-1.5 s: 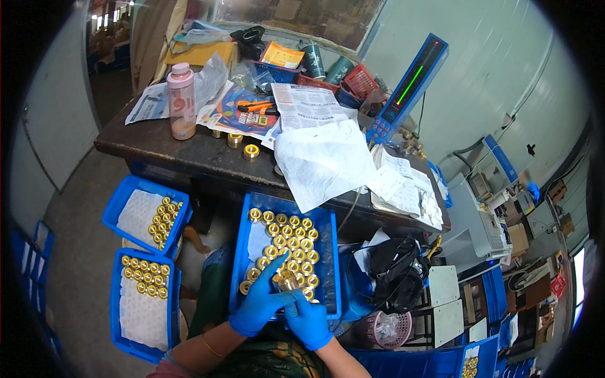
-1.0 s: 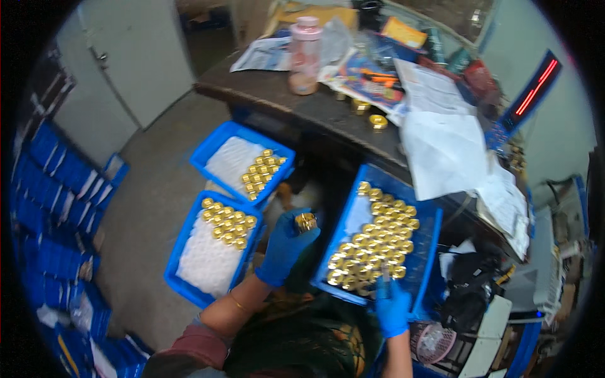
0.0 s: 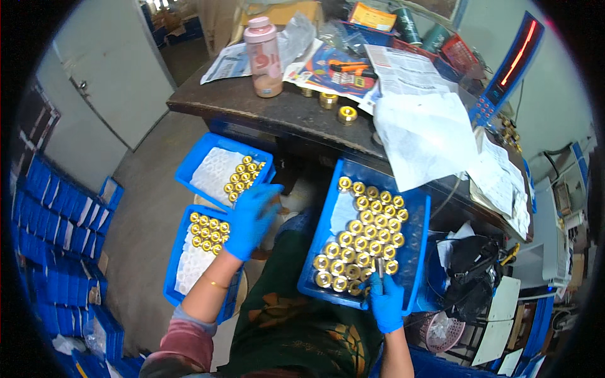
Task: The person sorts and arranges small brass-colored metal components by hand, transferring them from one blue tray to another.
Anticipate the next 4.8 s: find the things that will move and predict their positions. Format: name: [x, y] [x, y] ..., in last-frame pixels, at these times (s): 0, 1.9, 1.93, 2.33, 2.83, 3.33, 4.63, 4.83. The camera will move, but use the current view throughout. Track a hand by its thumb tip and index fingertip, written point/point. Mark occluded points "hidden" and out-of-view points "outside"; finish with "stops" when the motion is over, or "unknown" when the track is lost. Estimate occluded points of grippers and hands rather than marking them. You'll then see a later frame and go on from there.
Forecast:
brass fitting: hidden [380, 265] [379, 265] [338, 253] [188, 233] [190, 226] [183, 239] [183, 239]
brass fitting: hidden hidden hidden hidden hidden hidden [374, 249] [357, 258]
metal gauge probe: [380, 267] [377, 274] [376, 275] [348, 272] [384, 264] [381, 268] [373, 262] [361, 267]
left hand: [275, 207]/[274, 193] [374, 279]/[380, 246] [372, 280]/[378, 246] [342, 263]/[338, 239] [192, 239]/[186, 219] [194, 230]/[191, 211] [374, 261]/[385, 243] [371, 272]/[375, 252]
right hand: [370, 277]/[366, 283] [359, 281]/[363, 277] [360, 281]/[364, 277] [342, 282]/[346, 277] [376, 275]/[372, 280] [371, 278]/[368, 282] [363, 274]/[355, 281] [353, 278]/[359, 272]

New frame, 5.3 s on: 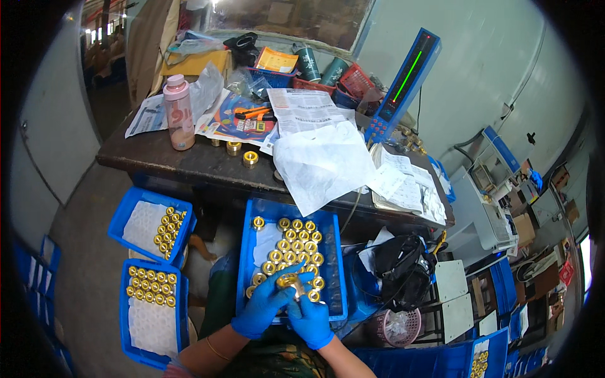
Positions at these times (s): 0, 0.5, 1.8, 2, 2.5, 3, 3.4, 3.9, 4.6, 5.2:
brass fitting: [288, 282] [254, 280] [173, 309] [166, 311] stops
brass fitting: [257, 223] [257, 223] [257, 223] [267, 229] [295, 245] [286, 281] [287, 283] [280, 284] [155, 311] hidden
metal gauge probe: [300, 292] [273, 298] [302, 287] [300, 287] [295, 288] [294, 292] [302, 290] [289, 297] [318, 279] [315, 282]
left hand: [298, 292]/[300, 267] [259, 290]/[253, 270] [265, 237]/[263, 236] [268, 222]/[268, 225] [293, 248]/[289, 240] [299, 287]/[299, 267] [303, 290]/[300, 270] [289, 295]/[282, 267] [158, 316]/[145, 294] [172, 281]/[164, 264]
right hand: [286, 302]/[292, 300] [275, 307]/[278, 302] [297, 297]/[298, 302] [294, 298]/[299, 303] [292, 298]/[298, 301] [290, 298]/[292, 295] [288, 301]/[294, 303] [282, 303]/[285, 299] [315, 289]/[309, 293] [308, 293]/[307, 301]

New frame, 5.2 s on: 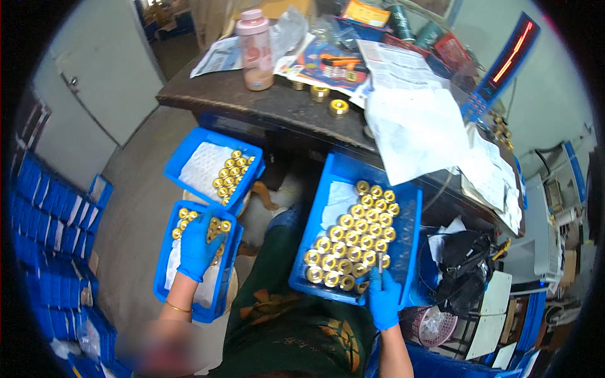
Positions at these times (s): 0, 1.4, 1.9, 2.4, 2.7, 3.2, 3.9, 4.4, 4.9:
brass fitting: hidden [364, 253] [373, 256] [307, 224] [196, 243] [187, 249] stops
brass fitting: hidden hidden hidden hidden hidden hidden [361, 201] [375, 232] [357, 259]
metal gauge probe: [380, 262] [365, 275] [371, 269] [366, 262] [389, 256] [390, 259] [368, 259] [371, 257] [358, 274]
left hand: [224, 232]/[219, 212] [377, 261]/[379, 245] [376, 269]/[380, 233] [316, 236]/[309, 218] [209, 244]/[200, 236] [193, 245]/[182, 239] [366, 214]/[357, 204] [373, 240]/[378, 229] [367, 269]/[367, 252]
right hand: [370, 272]/[365, 280] [358, 276]/[364, 274] [362, 276]/[368, 267] [359, 277]/[363, 272] [384, 267]/[375, 275] [381, 274]/[379, 277] [364, 270]/[364, 274] [367, 268]/[363, 271] [351, 277]/[358, 274]

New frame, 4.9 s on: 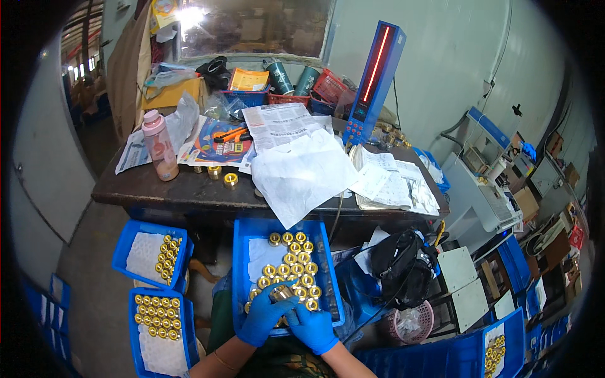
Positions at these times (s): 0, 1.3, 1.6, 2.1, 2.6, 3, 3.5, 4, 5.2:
brass fitting: [282, 295] [149, 324] [142, 330] hidden hidden hidden hidden [137, 332] [137, 332]
metal gauge probe: [291, 307] [309, 290] [311, 291] [299, 294] [286, 298] [291, 300] [304, 307] hidden hidden
pink water bottle: [160, 146] [160, 146] [160, 146] [160, 146] [151, 155] [214, 276] [277, 361] [283, 369] [281, 334]
left hand: [292, 300]/[290, 287] [161, 322]/[151, 317] [148, 327]/[139, 326] [159, 227]/[125, 209] [164, 155]/[143, 146] [233, 292]/[214, 245] outside/[295, 346] [277, 360]/[296, 322] [253, 360]/[275, 315]
right hand: [286, 311]/[292, 307] [309, 297]/[307, 308] [310, 301]/[308, 305] [297, 303]/[300, 309] [291, 303]/[294, 311] [249, 295]/[263, 269] outside/[274, 365] outside/[267, 351] outside

